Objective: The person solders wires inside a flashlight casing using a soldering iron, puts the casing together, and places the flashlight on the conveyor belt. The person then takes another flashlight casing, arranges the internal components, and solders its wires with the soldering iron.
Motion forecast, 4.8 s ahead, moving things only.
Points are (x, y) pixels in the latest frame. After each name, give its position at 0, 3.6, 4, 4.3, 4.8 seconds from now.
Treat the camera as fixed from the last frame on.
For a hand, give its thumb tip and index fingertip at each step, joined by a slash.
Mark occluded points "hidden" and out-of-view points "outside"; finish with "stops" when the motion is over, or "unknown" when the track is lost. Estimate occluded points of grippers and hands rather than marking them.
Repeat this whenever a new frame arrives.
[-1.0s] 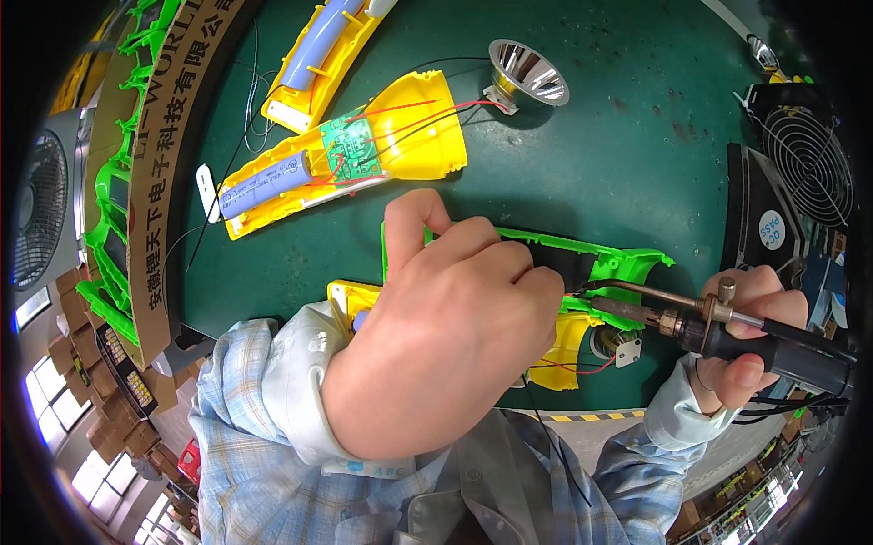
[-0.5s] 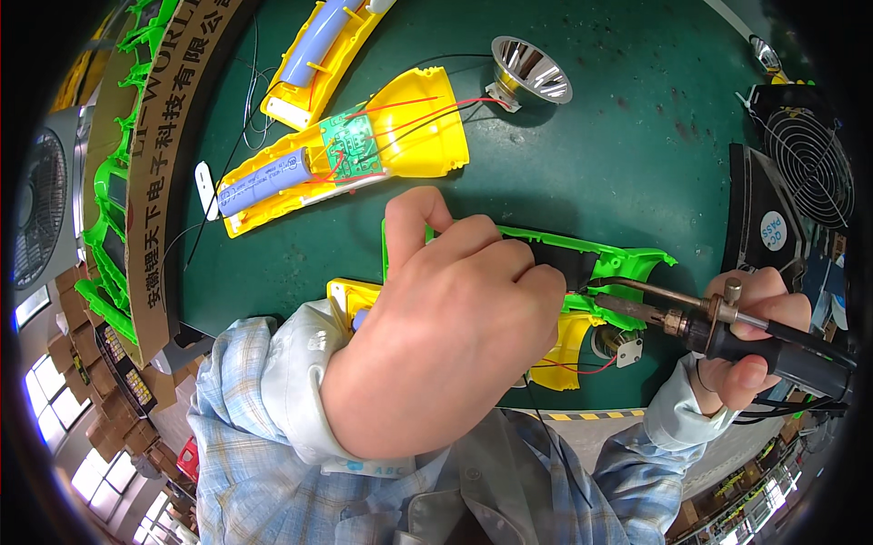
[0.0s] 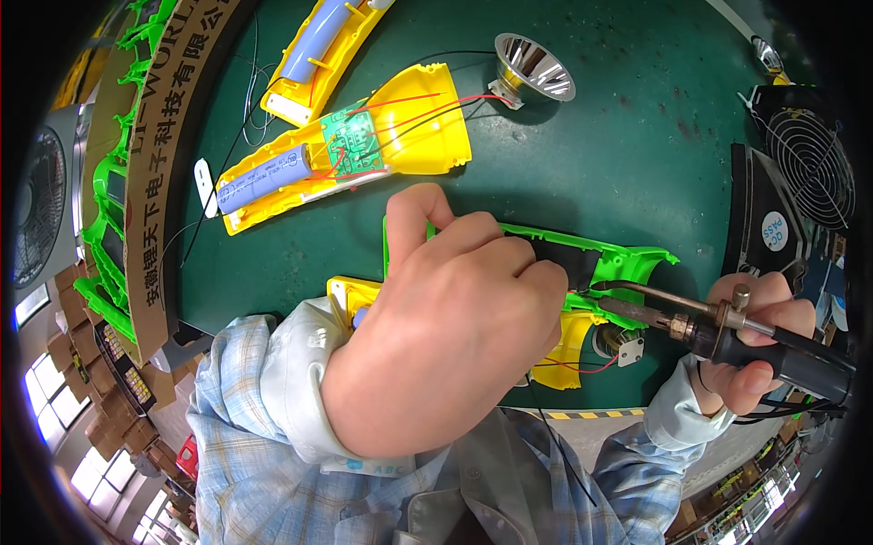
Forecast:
right hand: (753, 405)/(757, 321) (761, 393)/(741, 321) (760, 384)/(740, 318) (771, 388)/(753, 321) (776, 386)/(761, 321)

